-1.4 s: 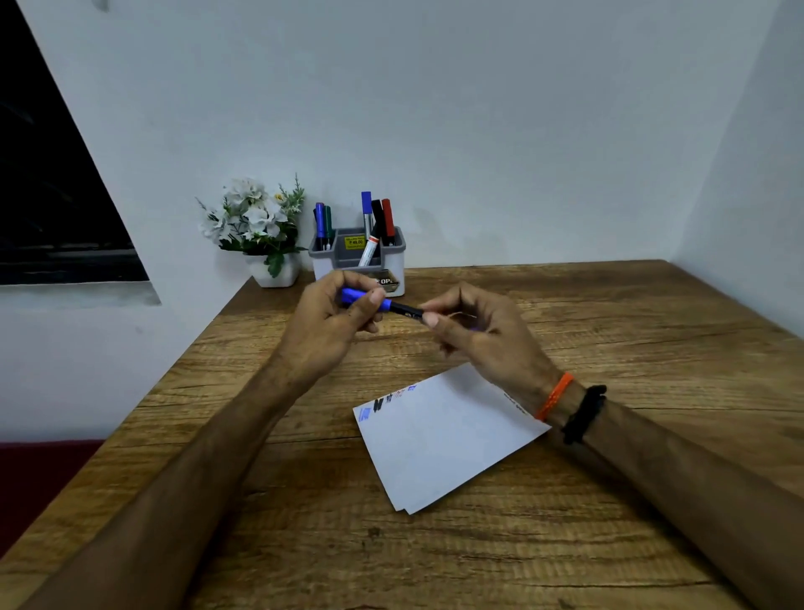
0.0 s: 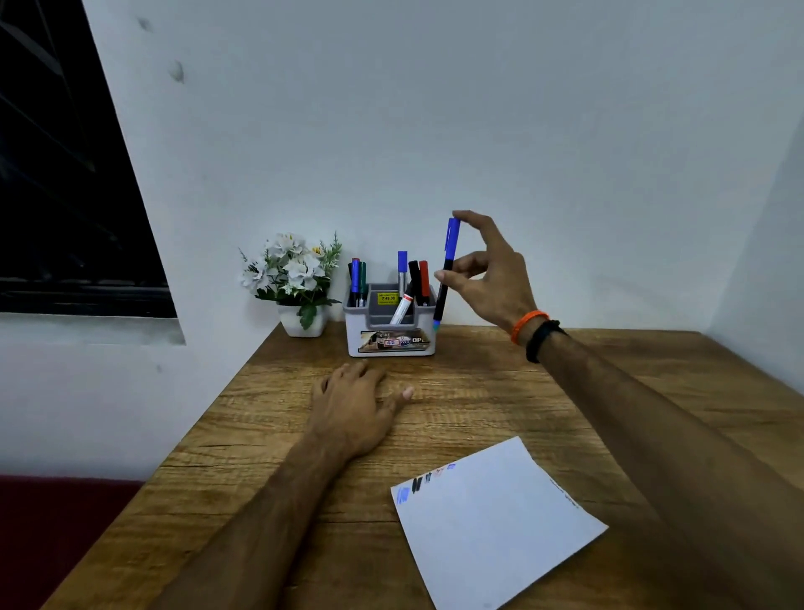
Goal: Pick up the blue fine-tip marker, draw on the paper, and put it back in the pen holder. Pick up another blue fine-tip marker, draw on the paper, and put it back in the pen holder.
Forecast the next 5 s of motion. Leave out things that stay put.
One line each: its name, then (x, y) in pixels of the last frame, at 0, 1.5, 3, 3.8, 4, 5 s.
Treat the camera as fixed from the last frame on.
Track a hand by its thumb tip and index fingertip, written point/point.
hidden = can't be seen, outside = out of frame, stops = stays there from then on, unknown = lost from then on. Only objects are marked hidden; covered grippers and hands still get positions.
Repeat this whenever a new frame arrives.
black fine-tip marker with blue cap: (446, 270) hidden hidden (429, 295) stops
black fine-tip marker with blue cap: (354, 284) (354, 284) (396, 279) (444, 392) (463, 381) (476, 388)
blue marker cap: (354, 275) (354, 275) (385, 232) (406, 382) (409, 387) (423, 412)
left hand: (409, 385)/(387, 365) (376, 374)/(349, 359) (377, 368)/(352, 355) (425, 381)/(422, 374) (433, 390)/(434, 385) (470, 397)/(469, 407)
right hand: (436, 274)/(455, 212) (389, 279)/(386, 263) (380, 250)/(384, 246) (460, 408)/(466, 397) (470, 382)/(471, 378) (456, 375)/(472, 400)

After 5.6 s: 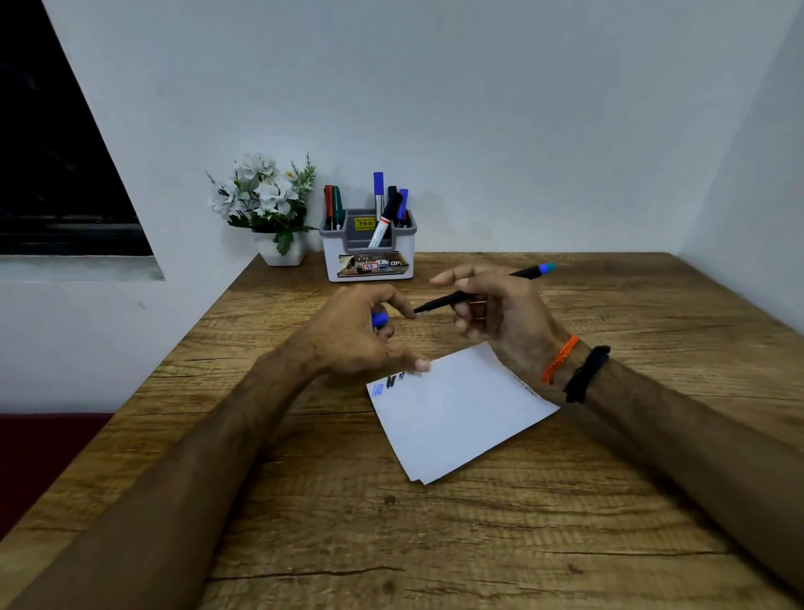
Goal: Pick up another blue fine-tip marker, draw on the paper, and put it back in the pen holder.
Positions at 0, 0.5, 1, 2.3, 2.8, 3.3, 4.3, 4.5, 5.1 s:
black fine-tip marker with blue cap: (477, 292) (490, 323) (492, 331) (486, 344) stops
blue marker cap: (379, 319) (380, 336) stops
left hand: (434, 364)/(416, 314) (423, 384)/(418, 341) stops
right hand: (462, 285)/(434, 285) (444, 337)/(435, 340) (443, 346)/(438, 351) (437, 358)/(434, 362) (440, 356)/(437, 359) stops

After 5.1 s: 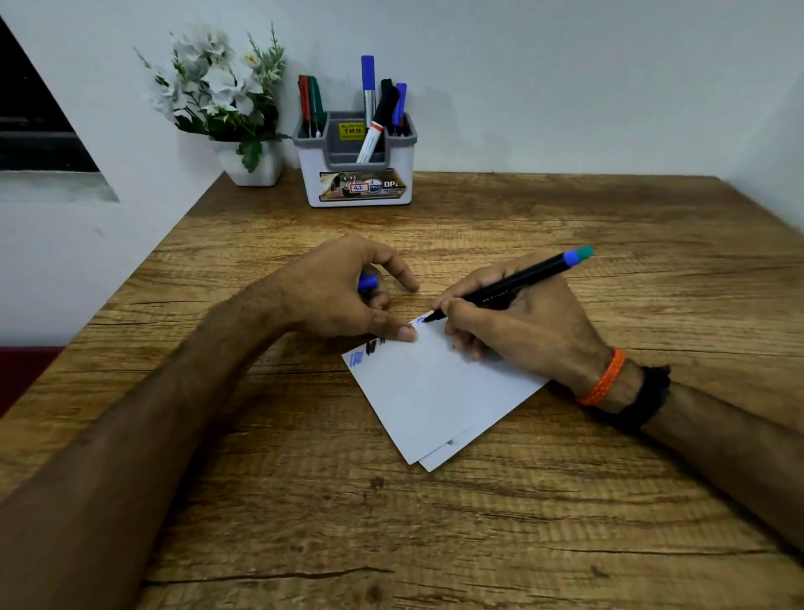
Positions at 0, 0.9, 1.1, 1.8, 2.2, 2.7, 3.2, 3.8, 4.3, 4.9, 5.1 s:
black fine-tip marker with blue cap: (507, 285) (521, 241) (521, 236) (486, 239) (459, 241) (442, 243) (446, 248) (422, 235) (427, 182) (418, 55) (413, 45)
blue marker cap: (367, 282) (373, 246) (386, 246) (386, 247) (388, 242) (385, 234) (393, 235) (410, 167) (429, 120) outside outside
left hand: (417, 334)/(418, 287) (381, 263)/(406, 237) (386, 258)/(398, 243) (407, 255)/(415, 241) (412, 248)/(417, 233) (404, 231)/(411, 235) (411, 232)/(416, 238) (427, 193)/(378, 130) (380, 227)/(349, 206) (375, 234)/(350, 216) (374, 236)/(349, 216)
right hand: (447, 300)/(438, 307) (489, 236)/(451, 244) (480, 231)/(476, 238) (485, 222)/(461, 231) (477, 228)/(466, 240) (470, 239)/(459, 246) (471, 245)/(468, 255) (423, 231)/(413, 84) (421, 166)/(419, 59) (407, 40)/outside (408, 29)/outside

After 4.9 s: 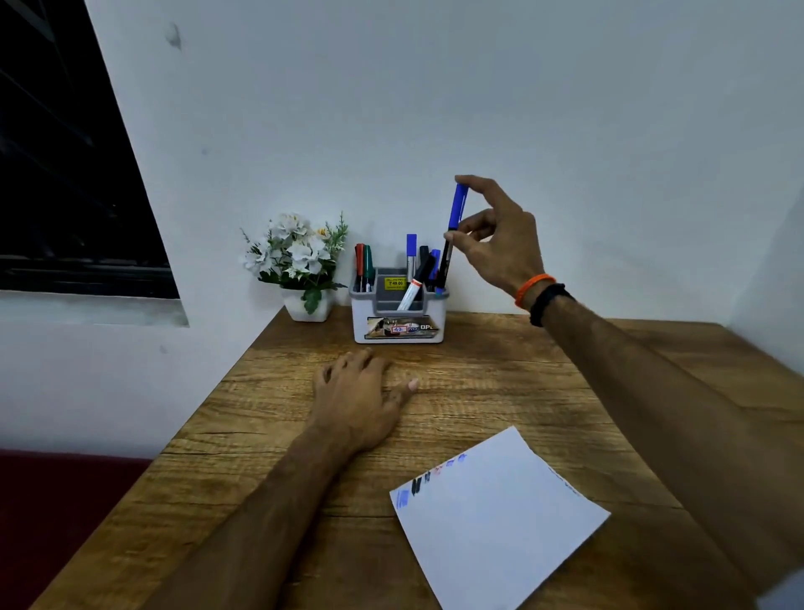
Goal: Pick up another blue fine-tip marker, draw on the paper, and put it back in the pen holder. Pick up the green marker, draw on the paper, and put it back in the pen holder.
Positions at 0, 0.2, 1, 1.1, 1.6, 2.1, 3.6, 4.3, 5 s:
black fine-tip marker with blue cap: (451, 238) (447, 230) (414, 254) (417, 256) (433, 264) stops
black marker with green cap: (368, 269) (368, 269) (368, 269) (368, 269) (368, 269) (368, 264) (487, 379) (499, 394) (498, 395)
blue marker cap: (459, 205) (455, 198) (412, 251) (416, 252) (434, 258) stops
green marker cap: (368, 262) (368, 262) (368, 262) (368, 262) (368, 262) (368, 254) (452, 392) (448, 411) (442, 412)
left hand: (414, 376)/(390, 355) (413, 376)/(389, 354) (398, 367)/(367, 349) (393, 367)/(359, 351) (392, 367)/(357, 350) (392, 366)/(358, 351) (452, 397)/(452, 389) (487, 404)/(487, 412) (492, 400)/(493, 400)
right hand: (445, 233)/(457, 179) (445, 225)/(459, 174) (407, 259)/(403, 246) (394, 266)/(388, 250) (369, 272)/(366, 241) (355, 269)/(374, 261) (489, 386)/(483, 379) (471, 379)/(495, 403) (473, 383)/(499, 401)

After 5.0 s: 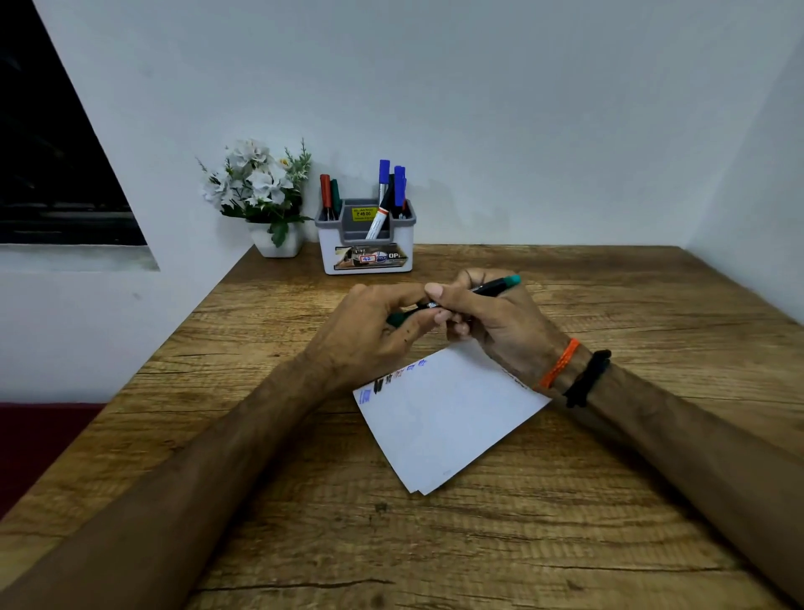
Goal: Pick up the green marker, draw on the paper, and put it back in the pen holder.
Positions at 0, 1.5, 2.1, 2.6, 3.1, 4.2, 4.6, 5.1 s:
black marker with green cap: (452, 301) (496, 330) (493, 332) (496, 333) (498, 332) (510, 303) (504, 301) (472, 306)
green marker cap: (400, 318) (381, 336) (381, 336) (381, 337) (381, 337) (383, 308) (405, 308) (396, 313)
left hand: (446, 305)/(449, 309) (421, 368)/(421, 346) (424, 369)/(428, 336) (424, 367)/(427, 337) (422, 368)/(426, 338) (402, 311)/(425, 286) (405, 314)/(411, 306) (409, 314)/(415, 311)
right hand: (427, 288)/(451, 304) (445, 350)/(440, 354) (443, 352)/(439, 355) (443, 355)/(439, 357) (446, 354)/(442, 358) (472, 300)/(443, 304) (463, 299)/(465, 304) (466, 297)/(447, 300)

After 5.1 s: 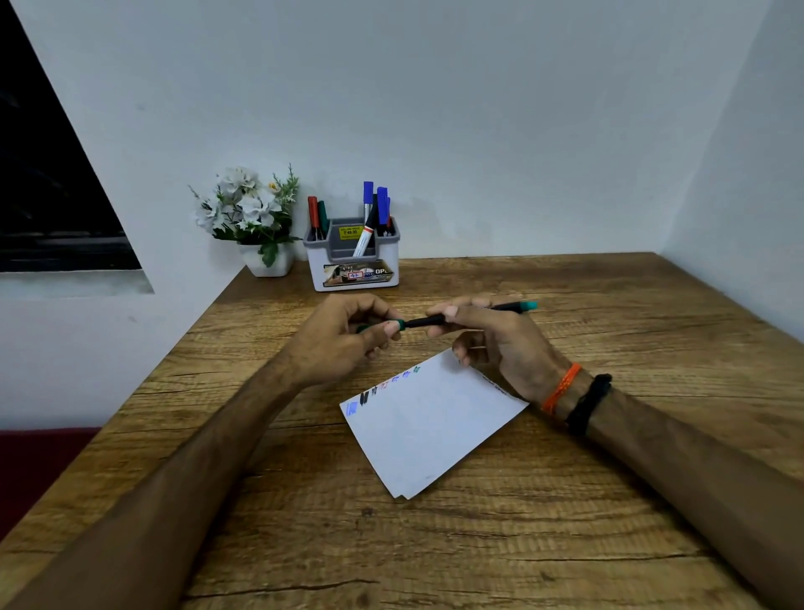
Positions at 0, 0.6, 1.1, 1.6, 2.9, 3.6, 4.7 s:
black marker with green cap: (452, 317) (430, 321) (420, 324) (424, 320) (405, 264) (393, 174) (391, 189)
green marker cap: (381, 326) (375, 321) (370, 319) (373, 315) (400, 224) (400, 142) (390, 187)
left hand: (393, 327)/(399, 323) (394, 320)/(398, 321) (390, 314)/(392, 323) (394, 314)/(397, 321) (379, 313)/(354, 298) (376, 312)/(352, 298) (343, 301)/(314, 292)
right hand: (445, 308)/(428, 312) (445, 306)/(429, 309) (439, 314)/(439, 330) (441, 315)/(438, 324) (395, 264)/(400, 195) (383, 178)/(407, 119) (348, 224)/(346, 207)

